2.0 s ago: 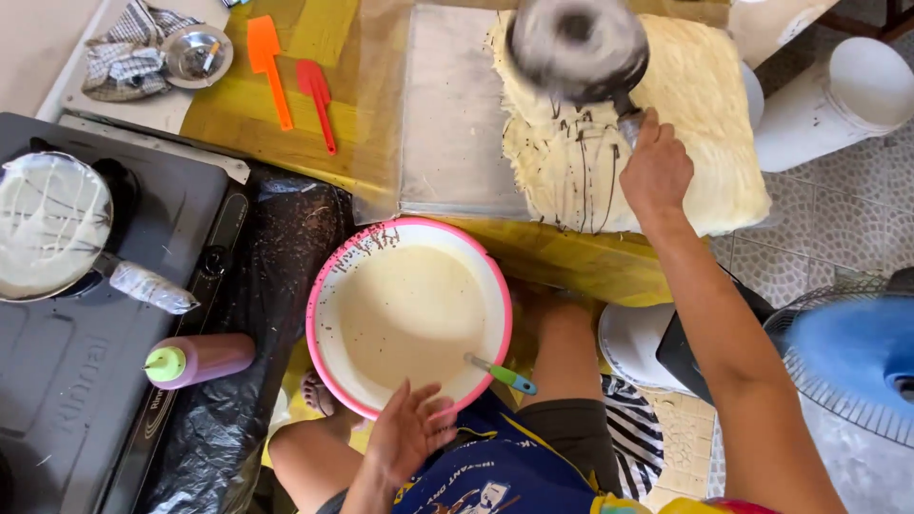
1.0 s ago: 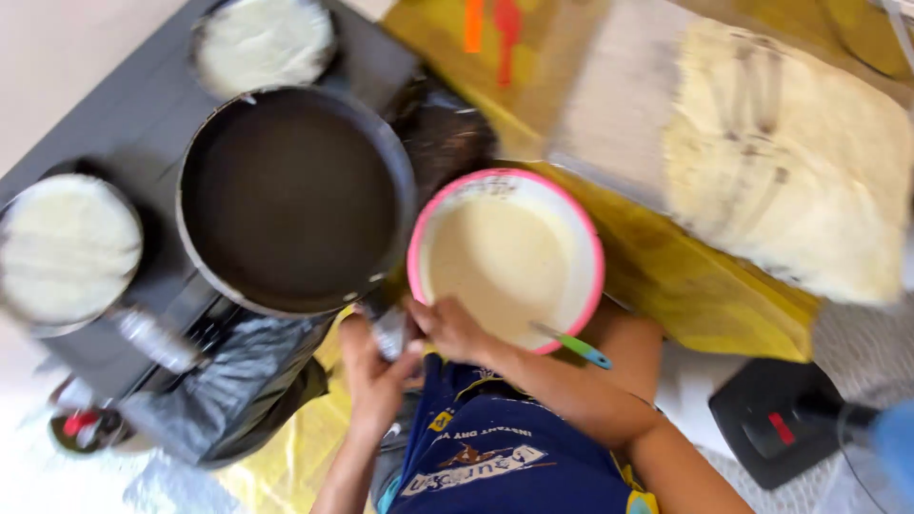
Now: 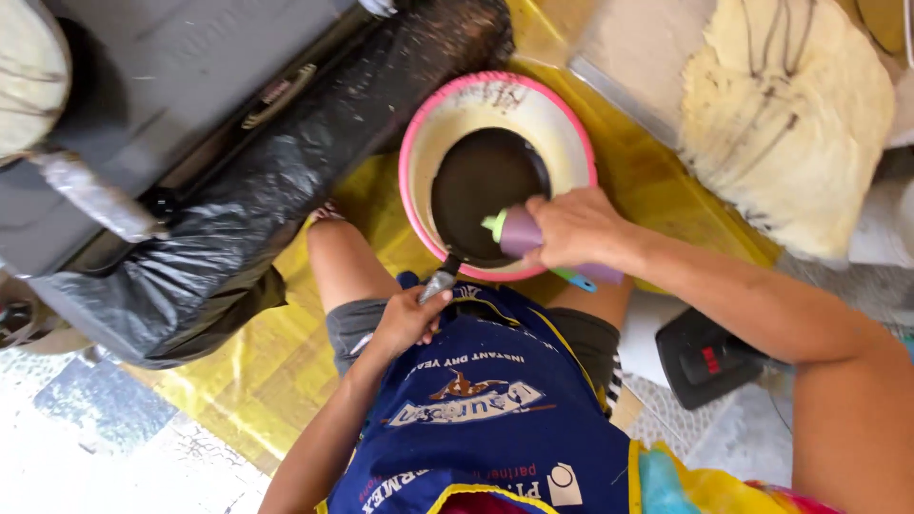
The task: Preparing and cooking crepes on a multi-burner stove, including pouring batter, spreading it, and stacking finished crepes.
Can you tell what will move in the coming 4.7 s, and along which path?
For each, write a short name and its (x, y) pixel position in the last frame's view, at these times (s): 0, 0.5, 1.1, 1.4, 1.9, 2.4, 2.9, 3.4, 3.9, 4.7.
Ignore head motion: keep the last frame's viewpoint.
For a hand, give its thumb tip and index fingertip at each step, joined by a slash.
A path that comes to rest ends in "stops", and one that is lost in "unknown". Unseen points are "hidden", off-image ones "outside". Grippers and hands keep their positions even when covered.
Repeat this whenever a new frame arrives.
small black frying pan with wrapped handle: (490, 194) (514, 192) (46, 162) (299, 156) (475, 183) (494, 172) (467, 153) (489, 114) (530, 194) (547, 180)
purple squeeze bottle with green cap: (543, 240) (602, 250) (319, 100) stops
metal ladle with green handle: (571, 277) (571, 277) (575, 258) (576, 248) (579, 231) (584, 217) (594, 159) (573, 201) (571, 207) (625, 174)
left hand: (446, 293)/(438, 313) (469, 286)/(459, 305) (261, 335)/(274, 346) (344, 318)/(347, 339) (432, 273)/(401, 289) (440, 241)/(425, 264) (418, 239)/(425, 269) (466, 246)/(465, 263) (479, 264)/(463, 280) (485, 285)/(477, 294)
right hand: (519, 263)/(540, 201) (577, 266)/(600, 228) (312, 134)/(331, 72) (441, 194)/(446, 171) (615, 252)/(615, 250) (647, 271)/(635, 242) (653, 229)/(644, 195) (668, 270)/(646, 239) (617, 266)/(622, 239) (675, 258)/(682, 224)

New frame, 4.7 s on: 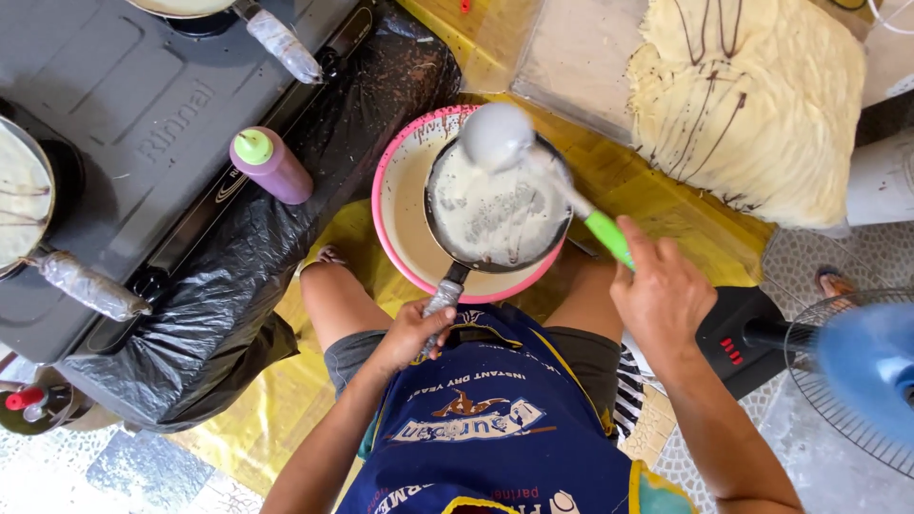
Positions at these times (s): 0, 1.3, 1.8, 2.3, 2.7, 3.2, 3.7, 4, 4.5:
small black frying pan with wrapped handle: (498, 201) (464, 199) (465, 183) outside outside (11, 205) stops
small black frying pan with wrapped handle: (17, 196) (17, 196) outside (125, 86) (475, 144) (750, 2) (725, 20) (726, 16) outside
metal ladle with green handle: (560, 186) hidden (544, 282) stops
left hand: (456, 310)/(452, 320) (414, 287)/(396, 300) (403, 297)/(411, 303) (97, 272)/(133, 283) (13, 292)/(80, 274) (251, 331)/(308, 332) (284, 318)/(317, 325) (293, 326)/(322, 331) (374, 326)/(383, 342)
right hand: (629, 257)/(627, 223) (481, 278)/(482, 261) (61, 270)/(78, 291) (340, 223)/(279, 216) (574, 261)/(534, 256) (755, 137)/(792, 82) (767, 117)/(783, 59) (759, 123)/(784, 62) (762, 59)/outside

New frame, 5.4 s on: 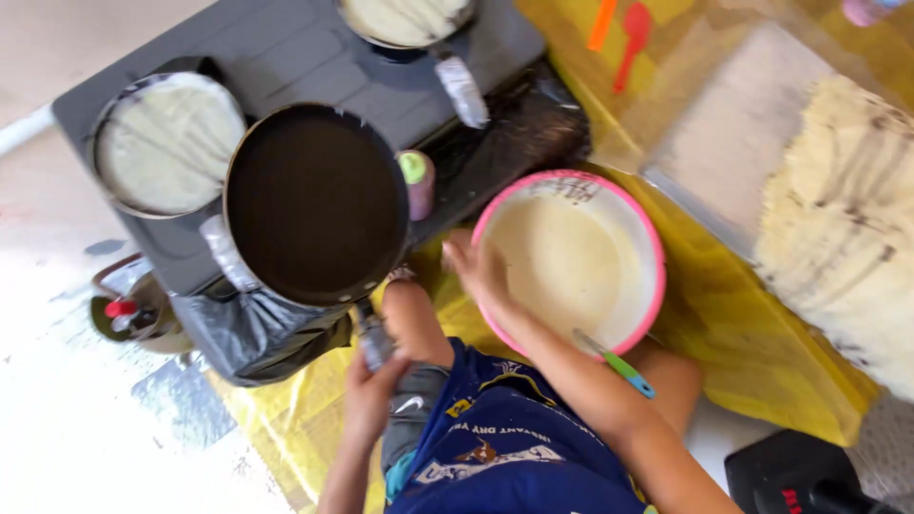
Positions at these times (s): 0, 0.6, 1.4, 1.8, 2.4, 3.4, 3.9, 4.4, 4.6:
small black frying pan with wrapped handle: (316, 203) (433, 263) (545, 276) (221, 240) (498, 266) (531, 245) (530, 232) (595, 271) (599, 292)
purple squeeze bottle with green cap: (416, 184) (552, 302) (663, 323) (412, 183) (399, 183) stops
metal ladle with green handle: (611, 360) (611, 360) (611, 360) (605, 353) (598, 344) (623, 294) (634, 279) (636, 295) (630, 304)
left hand: (402, 356)/(392, 343) (429, 376)/(423, 398) (496, 370)/(490, 385) (324, 379)/(335, 395) (459, 366)/(441, 401) (483, 307)/(474, 333) (493, 337)/(499, 357) (531, 316)/(525, 346) (537, 342)/(519, 364)
right hand: (435, 246)/(460, 249) (513, 322)/(539, 267) (621, 318)/(662, 297) (400, 213)/(428, 164) (613, 354)/(617, 367) (682, 362)/(676, 331) (701, 354)/(693, 322) (687, 370)/(691, 339) (676, 373)/(685, 343)

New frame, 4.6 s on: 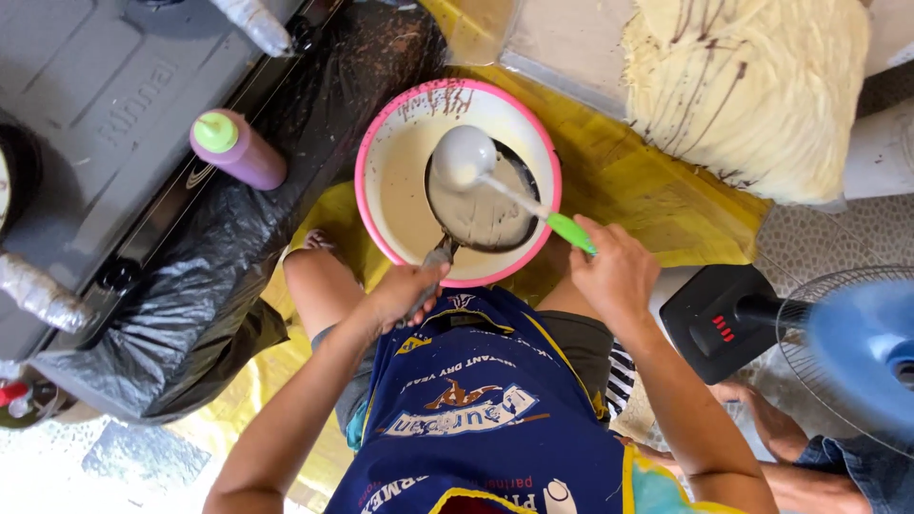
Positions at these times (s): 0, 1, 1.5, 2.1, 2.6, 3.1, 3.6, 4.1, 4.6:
small black frying pan with wrapped handle: (481, 196) (446, 176) (453, 187) (440, 185) (397, 151) outside stops
small black frying pan with wrapped handle: outside outside outside outside outside outside (722, 35) outside outside
metal ladle with green handle: (520, 198) (579, 181) (514, 256) (526, 268) stops
left hand: (445, 267)/(437, 294) (418, 274)/(400, 283) (383, 264)/(356, 288) (383, 266)/(361, 279) (391, 247)/(388, 275) (216, 2)/(251, 34) (196, 41)/(275, 50) (369, 246)/(407, 263) (424, 278)/(444, 292)
right hand: (579, 249)/(579, 218) (623, 245)/(633, 220) (542, 285)/(539, 271) (508, 201)/(506, 176) outside/(202, 4) (561, 87)/(523, 74) (680, 201)/(674, 188) (759, 109)/(779, 55) (778, 4)/outside

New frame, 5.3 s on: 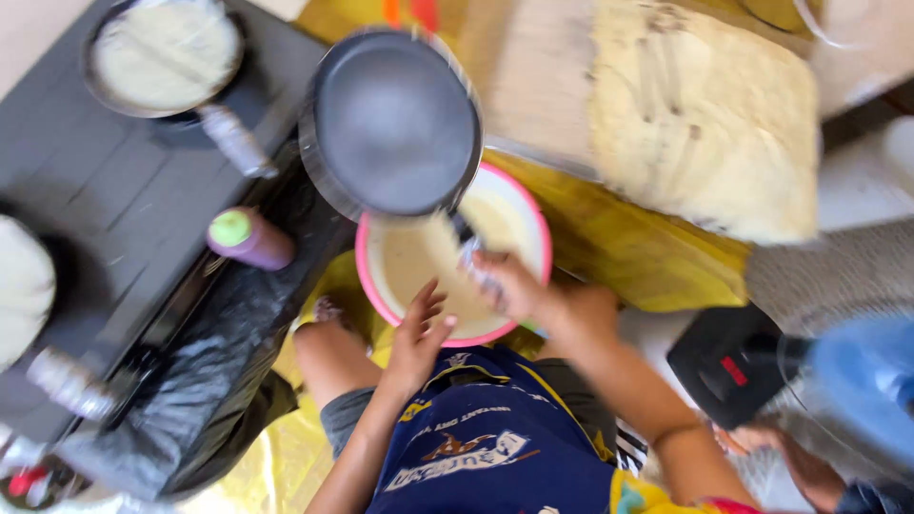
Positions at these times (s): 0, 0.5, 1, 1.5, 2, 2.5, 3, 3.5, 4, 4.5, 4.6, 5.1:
small black frying pan with wrapped handle: (391, 124) (48, 383) (314, 288) (459, 277) (314, 265) (225, 321) (404, 270) (419, 243) (397, 229) (399, 191) (407, 184) (475, 257)
purple squeeze bottle with green cap: (251, 238) (251, 238) (432, 276) (532, 310) (437, 214) (262, 230) stops
metal ladle with green handle: (534, 328) (534, 328) (534, 328) (534, 328) (534, 328) (528, 305) (522, 283) (530, 268) (504, 222) (502, 243) (503, 256) (519, 250)
left hand: (454, 320)/(434, 284) (271, 444)/(262, 443) (361, 392)/(357, 421) (454, 378)/(450, 384) (369, 389)/(368, 401) (328, 438)/(325, 459) (396, 361)/(382, 391) (397, 319)/(385, 340) (377, 310)/(388, 335) (421, 312)/(429, 323) (422, 302)/(432, 317) (450, 315)/(445, 343)
right hand: (482, 248)/(475, 269) (261, 281)/(285, 206) (401, 308)/(419, 245) (516, 328)/(535, 289) (422, 234)/(450, 178) (348, 262)/(351, 223) (553, 293)/(553, 289) (598, 304)/(588, 278) (580, 275)/(565, 248) (586, 292)/(564, 268) (586, 304)/(564, 280) (571, 302)/(570, 272)

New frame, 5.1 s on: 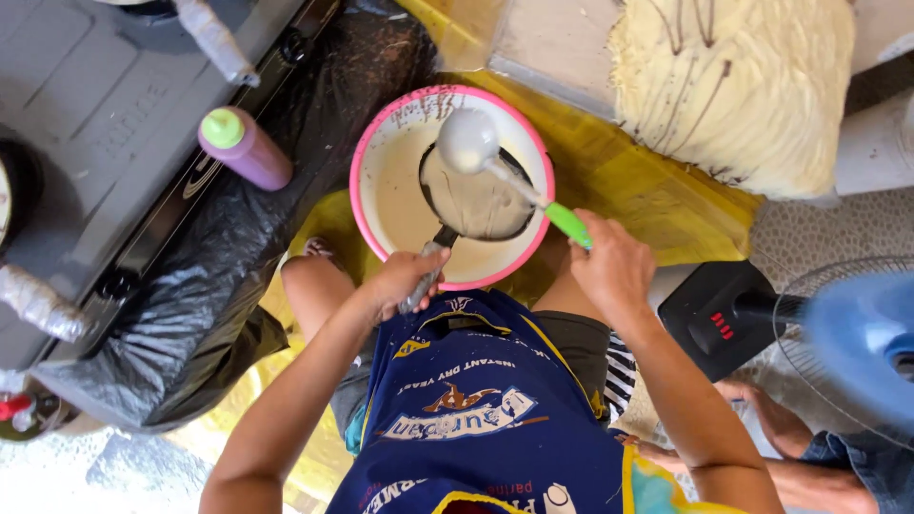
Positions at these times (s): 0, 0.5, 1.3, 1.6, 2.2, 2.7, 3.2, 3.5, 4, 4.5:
small black frying pan with wrapped handle: (4, 197) (4, 197) (4, 197) (4, 197) (4, 197) outside (433, 99) (570, 111) (693, 7) outside
small black frying pan with wrapped handle: (477, 190) (490, 178) (454, 179) (452, 190) (442, 197) (217, 73) outside outside stops
metal ladle with green handle: (523, 187) (550, 180) (514, 258) (511, 260) hidden hidden (523, 265) stops
left hand: (448, 252)/(441, 281) (452, 280)/(450, 298) (370, 262)/(360, 276) (376, 271)/(375, 277) (384, 260)/(379, 272) (251, 245)/(263, 255) (20, 269)/(65, 270) (10, 371)/(77, 345) (248, 316)/(289, 323) (327, 289)/(338, 290)
right hand: (575, 243)/(576, 212) (603, 244)/(610, 212) (542, 284)/(541, 266) (530, 278)/(530, 265) (150, 268)/(174, 272) outside (525, 241)/(480, 227) (622, 241)/(586, 215) (742, 112)/(763, 66) (776, 58)/outside

